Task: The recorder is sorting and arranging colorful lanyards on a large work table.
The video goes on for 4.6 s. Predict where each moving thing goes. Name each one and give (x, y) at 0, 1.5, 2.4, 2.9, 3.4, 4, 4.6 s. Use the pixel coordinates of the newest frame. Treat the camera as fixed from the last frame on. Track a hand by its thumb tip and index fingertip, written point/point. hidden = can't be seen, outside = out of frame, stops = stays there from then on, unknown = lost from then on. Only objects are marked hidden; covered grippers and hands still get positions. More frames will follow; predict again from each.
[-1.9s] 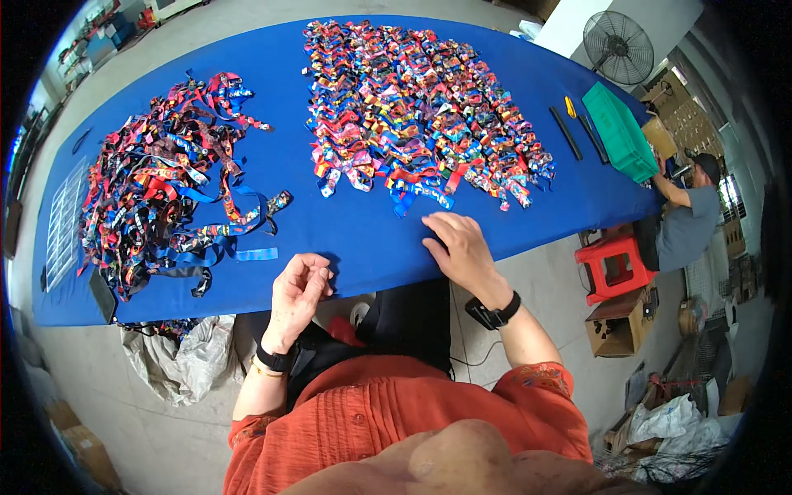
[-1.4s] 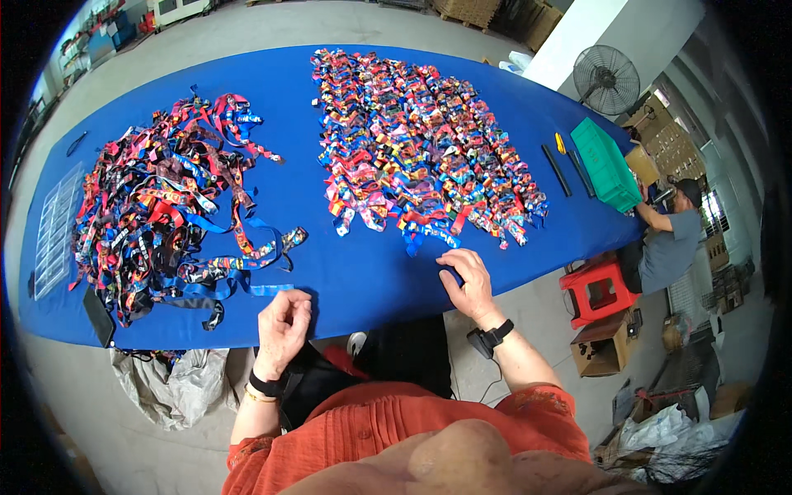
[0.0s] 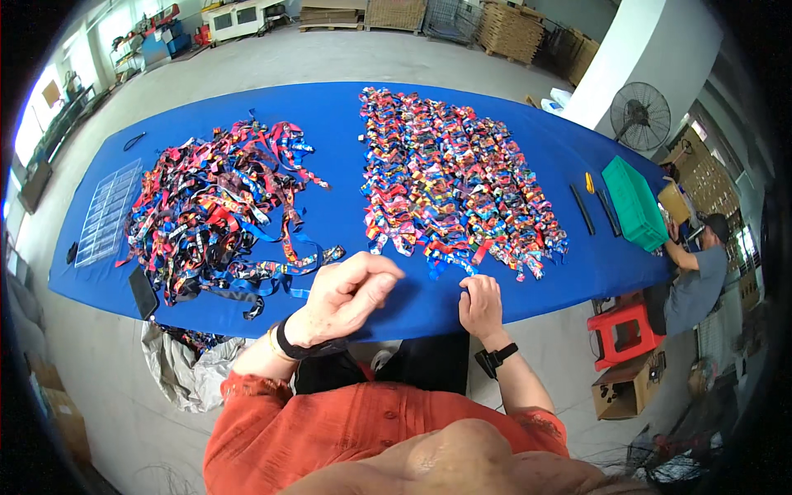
left hand: (387, 282)/(394, 279) (216, 337)/(199, 287) (213, 317)/(217, 282) (242, 268)/(248, 260) (309, 242)/(341, 249) (374, 401)/(385, 399) (335, 299)/(329, 271)

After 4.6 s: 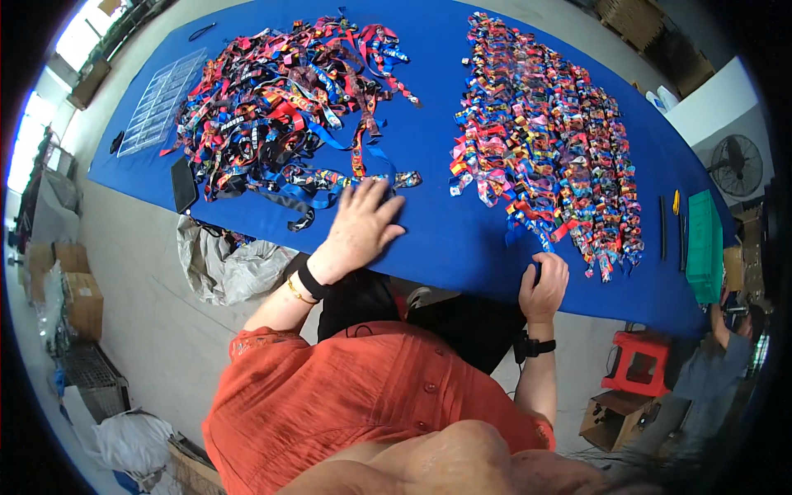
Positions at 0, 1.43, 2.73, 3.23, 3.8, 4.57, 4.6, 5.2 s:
dark multicolor patterned lanyard: (346, 181) hidden (355, 213) (392, 212) (411, 208) (396, 213) (397, 215) (376, 242)
left hand: (397, 229)/(398, 196) (333, 196)/(327, 176) (427, 254)/(439, 238) (473, 271)/(484, 236) (487, 269)/(497, 236) (437, 290)/(440, 289) (437, 295)/(441, 293) (412, 308)/(416, 308)
right hand: (533, 265)/(538, 257) (533, 264)/(536, 258) (532, 263)/(535, 256) (532, 263)/(536, 256) (533, 264)/(536, 257) (508, 275)/(506, 256) (495, 280)/(489, 256) (425, 319)/(436, 314)

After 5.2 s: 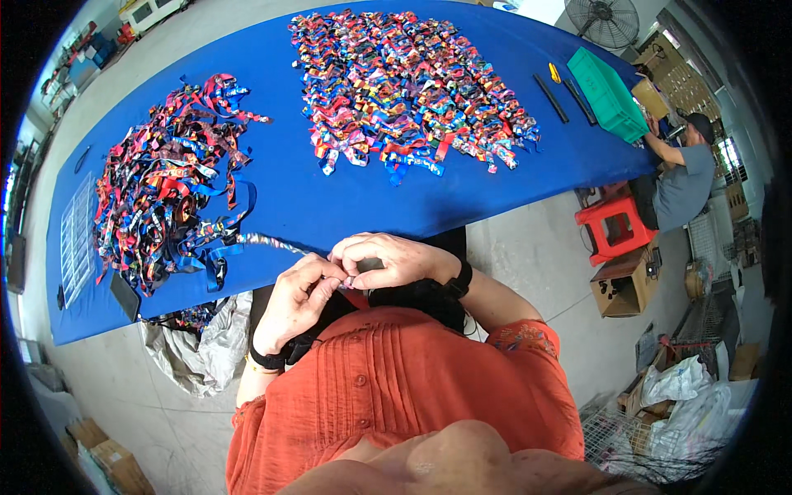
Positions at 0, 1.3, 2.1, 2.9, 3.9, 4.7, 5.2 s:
dark multicolor patterned lanyard: (270, 241) (334, 230) (333, 230) (320, 234) stops
blue and black lanyard: (212, 261) (212, 261) (212, 261) (212, 261) (178, 282) (158, 264) (151, 213)
left hand: (337, 282)/(340, 280) (233, 253)/(231, 248) (226, 254)/(221, 247) (300, 253)/(288, 240) (229, 263)/(214, 255) (160, 258)/(159, 257) (160, 206)/(146, 201)
right hand: (356, 286)/(363, 278) (439, 202)/(446, 201) (448, 201)/(459, 191) (401, 218)/(402, 209) (417, 210)/(422, 200) stops

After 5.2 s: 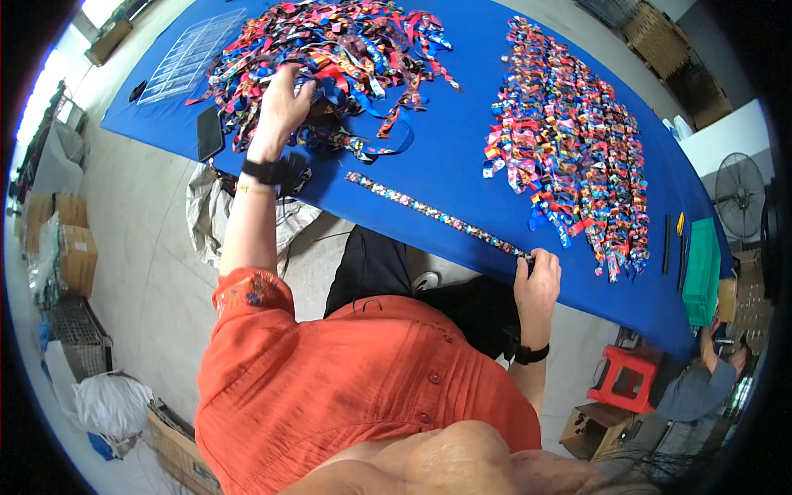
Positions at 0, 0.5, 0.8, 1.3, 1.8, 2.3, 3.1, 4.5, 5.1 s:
blue cartoon-print lanyard: (369, 150) (369, 150) (369, 150) (369, 150) (361, 147) (354, 145) (414, 177) (400, 179) (441, 185)
black lanyard with white lettering: (297, 167) (281, 146) (293, 98) (299, 98) (299, 97) hidden hidden hidden hidden
left hand: (311, 82)/(299, 67) (299, 175)/(286, 170) (285, 127)/(279, 126) (303, 124)/(301, 117) (313, 135)/(312, 126) (397, 174)/(390, 160) (481, 252)/(484, 221) (432, 205)/(439, 194) (377, 151)/(386, 142)
right hand: (525, 260)/(536, 253) (521, 259)/(532, 251) (520, 259)/(532, 255) (520, 259)/(532, 254) (520, 259)/(530, 252) (520, 259)/(530, 255) (519, 259)/(529, 255) (515, 237)/(518, 226) (530, 240)/(534, 234)

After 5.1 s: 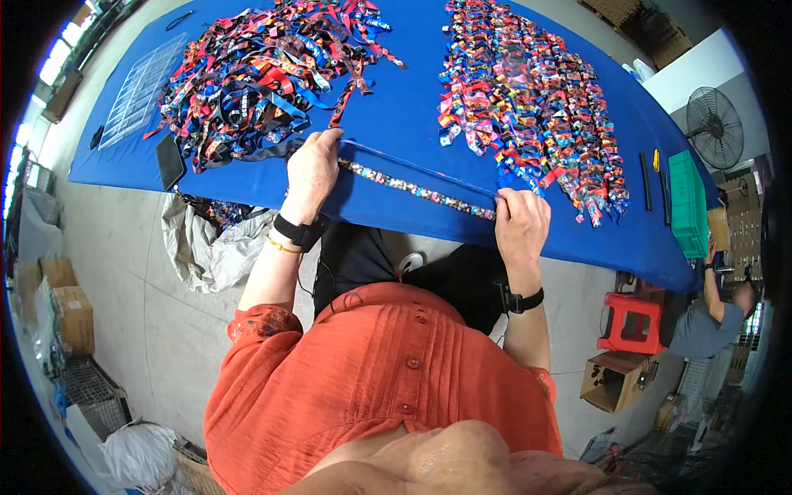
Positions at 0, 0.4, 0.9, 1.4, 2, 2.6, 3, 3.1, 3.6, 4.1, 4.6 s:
dark multicolor patterned lanyard: (406, 187) (392, 183) (352, 173) (375, 184) stops
blue cartoon-print lanyard: (402, 163) (391, 179) (347, 167) (420, 173) (417, 186) (436, 195) (429, 196) stops
left hand: (332, 142)/(339, 132) (323, 150)/(328, 140) (264, 135)/(267, 128) (315, 134)/(320, 127) (312, 151)/(318, 145) (343, 169)/(346, 150) (332, 184)/(345, 157) (332, 186)/(346, 157) (345, 190)/(363, 157) (347, 192)/(380, 160) (342, 189)/(377, 159)
right hand: (502, 200)/(505, 193) (480, 212)/(483, 208) (439, 208)/(441, 203) (525, 216)/(522, 208) (532, 239)/(526, 226) (527, 228)/(528, 223) (525, 231)/(528, 228) (525, 232)/(527, 228) (530, 233)/(533, 228) (531, 233)/(534, 228) (527, 229)/(532, 221)

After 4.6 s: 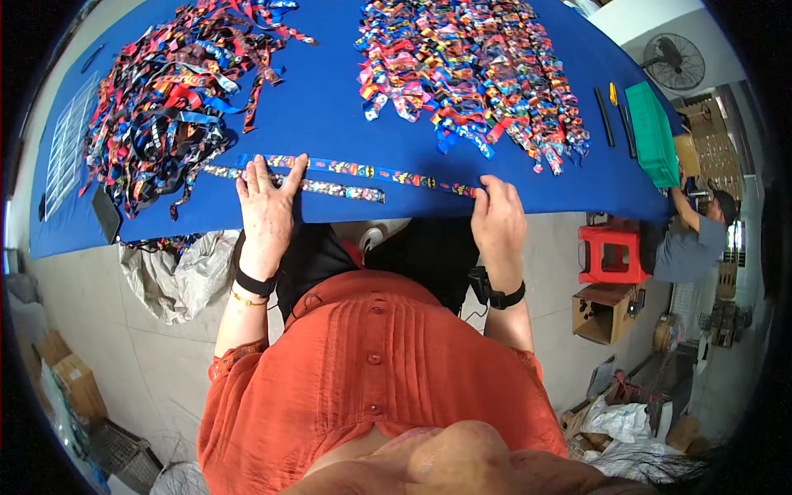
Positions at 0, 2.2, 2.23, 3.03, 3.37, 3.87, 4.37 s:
right hand: (481, 191)/(485, 181) (415, 213)/(432, 177) (415, 214)/(431, 177) (420, 220)/(445, 182) (419, 217)/(442, 177) (414, 228)/(419, 180) (423, 225)/(425, 182)

